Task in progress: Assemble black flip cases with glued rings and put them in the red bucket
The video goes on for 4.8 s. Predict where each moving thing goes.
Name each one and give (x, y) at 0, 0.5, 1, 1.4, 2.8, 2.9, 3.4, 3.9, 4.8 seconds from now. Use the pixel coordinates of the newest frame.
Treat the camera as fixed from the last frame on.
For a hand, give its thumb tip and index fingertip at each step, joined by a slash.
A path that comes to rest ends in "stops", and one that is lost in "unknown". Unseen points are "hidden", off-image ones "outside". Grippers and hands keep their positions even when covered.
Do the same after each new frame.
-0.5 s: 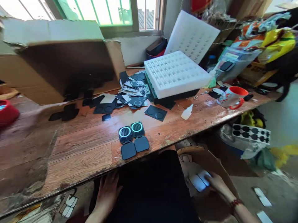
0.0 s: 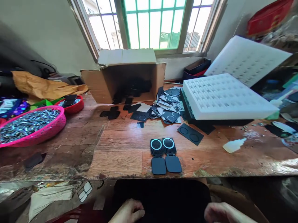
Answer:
black ring-embossed adhesive pad: hidden hidden hidden hidden (143, 120) (142, 120) (136, 135) (129, 158) (126, 161)
black ring-embossed adhesive pad: hidden hidden hidden hidden (139, 118) (138, 119) (132, 126) (124, 146) (113, 152)
white backing paper: hidden hidden hidden hidden hidden hidden (136, 131) (130, 154) (133, 142)
plain black flip case: (128, 103) (128, 103) (127, 104) (127, 103) (135, 112) stops
left hand: (142, 214)/(143, 220) (126, 191)/(129, 195) (117, 111)/(117, 106) (122, 102)/(120, 98) (139, 136)/(140, 129) (137, 138)/(138, 131) (126, 140)/(127, 138) (128, 151)/(128, 150) (129, 151)/(128, 148)

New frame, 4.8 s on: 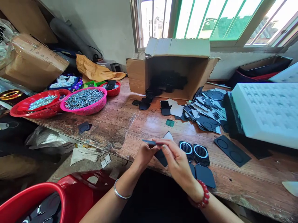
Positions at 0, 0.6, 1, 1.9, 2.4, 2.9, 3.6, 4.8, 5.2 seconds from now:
black flip case with ring: (187, 155) (187, 155) (187, 155) (187, 155) (179, 151) (166, 153) (171, 159) stops
black ring-embossed adhesive pad: (162, 156) (168, 157) (164, 157) (196, 137) (197, 139) (181, 149) (177, 154) stops
black ring-embossed adhesive pad: (150, 142) (147, 164) (146, 158) (151, 162) (165, 175) (142, 155) (145, 159) stops
white backing paper: (167, 139) (167, 153) (171, 143) (121, 125) stops
left hand: (163, 146)/(161, 143) (168, 152)/(162, 138) (170, 147)/(162, 140) (159, 143)/(160, 140) (173, 163)/(178, 156) (162, 153)/(160, 147) (166, 156)/(166, 152) (170, 157)/(168, 153) (169, 156)/(168, 152)
right hand: (163, 146)/(155, 146) (171, 147)/(167, 147) (169, 155)/(163, 156) (198, 141)/(209, 132) (200, 139)/(202, 144) (186, 146)/(186, 150) (181, 151)/(181, 153) stops

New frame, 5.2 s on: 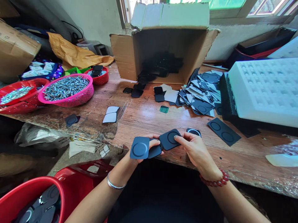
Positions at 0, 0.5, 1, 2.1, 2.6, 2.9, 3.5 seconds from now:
black flip case with ring: (161, 144) (161, 143) (161, 142) (158, 143) (166, 147) (163, 142) (138, 127)
black flip case with ring: (194, 133) (194, 133) (194, 133) (194, 133) (194, 133) (194, 133) (200, 147)
black ring-embossed adhesive pad: (170, 139) (170, 139) (170, 138) (166, 138) (175, 142) (171, 137) (143, 123)
black ring-embossed adhesive pad: (140, 148) (142, 150) (144, 152) (140, 154) (145, 156) (143, 150) (121, 138)
left hand: (163, 142)/(162, 138) (162, 140)/(162, 139) (164, 140)/(163, 138) (160, 141)/(161, 138) (166, 144)/(168, 141) (163, 139)/(162, 136) (140, 126)/(135, 122)
right hand: (172, 136)/(174, 139) (173, 136)/(175, 140) (174, 135)/(175, 141) (172, 136)/(182, 138) (179, 126)/(179, 139) (193, 128)/(187, 136) (193, 146)/(192, 136)

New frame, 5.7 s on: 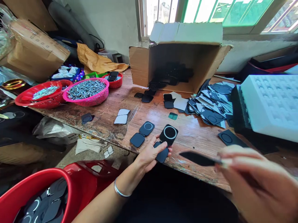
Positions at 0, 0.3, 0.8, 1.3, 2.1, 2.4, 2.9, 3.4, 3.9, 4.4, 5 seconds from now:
black flip case with ring: (165, 142) (166, 138) (166, 140) (167, 156) (170, 160) (171, 160) (171, 160) (171, 160) (172, 155) stops
black ring-embossed adhesive pad: (199, 159) (186, 144) (181, 152) (186, 151) (181, 156) (181, 156) (182, 156) (180, 156) (179, 149) stops
left hand: (170, 143)/(163, 136) (177, 147)/(160, 129) (174, 150)/(162, 131) (172, 154)/(175, 151) (173, 158)/(178, 155) (174, 159)/(179, 156) (176, 157)/(177, 156) (174, 157)/(178, 154) (176, 152)/(178, 147) (175, 151)/(178, 145) (178, 152)/(177, 145)
right hand: (214, 163)/(216, 163) (197, 144)/(198, 144) (188, 147)/(185, 144) (192, 146)/(197, 153) (184, 149)/(190, 157) (184, 149)/(188, 156) (184, 149)/(188, 156) (185, 150)/(187, 158) (192, 152)/(186, 146) (192, 147)/(200, 141) (192, 145)/(202, 145)

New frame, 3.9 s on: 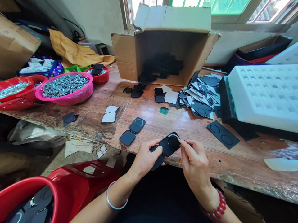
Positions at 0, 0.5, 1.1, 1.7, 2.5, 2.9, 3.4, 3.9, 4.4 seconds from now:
black flip case with ring: (132, 131) (132, 131) (132, 131) (132, 131) (136, 127) (154, 138) (161, 140) (161, 141) (160, 146)
black flip case with ring: (163, 151) (164, 150) (165, 151) (169, 155) (166, 144) (167, 152) stops
black ring-embossed adhesive pad: (170, 144) (172, 144) (173, 144) (177, 148) (169, 137) hidden hidden hidden hidden
left hand: (166, 148)/(170, 142) (166, 147)/(169, 140) (169, 148)/(168, 140) (173, 153)/(173, 148) (136, 132)/(132, 129) (159, 139)/(158, 133) (165, 142)/(164, 135) (167, 144)/(165, 137) (166, 146)/(163, 139)
right hand: (183, 147)/(177, 141) (183, 141)/(191, 134) (183, 139)/(192, 138) (173, 141)/(176, 144) (169, 128)/(168, 128) (162, 128)/(163, 127) (170, 129)/(168, 125) (166, 133)/(166, 125) (166, 132)/(170, 127)

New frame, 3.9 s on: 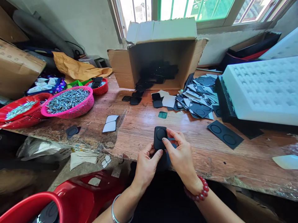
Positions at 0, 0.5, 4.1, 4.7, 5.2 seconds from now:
plain black flip case: (157, 100) (157, 100) hidden (151, 145) (151, 138)
plain black flip case: hidden hidden hidden (141, 83) (135, 86)
right hand: (165, 138)/(164, 130) (164, 137)/(168, 132) (182, 146)/(178, 146) (152, 112)/(150, 110) (131, 93)/(138, 84)

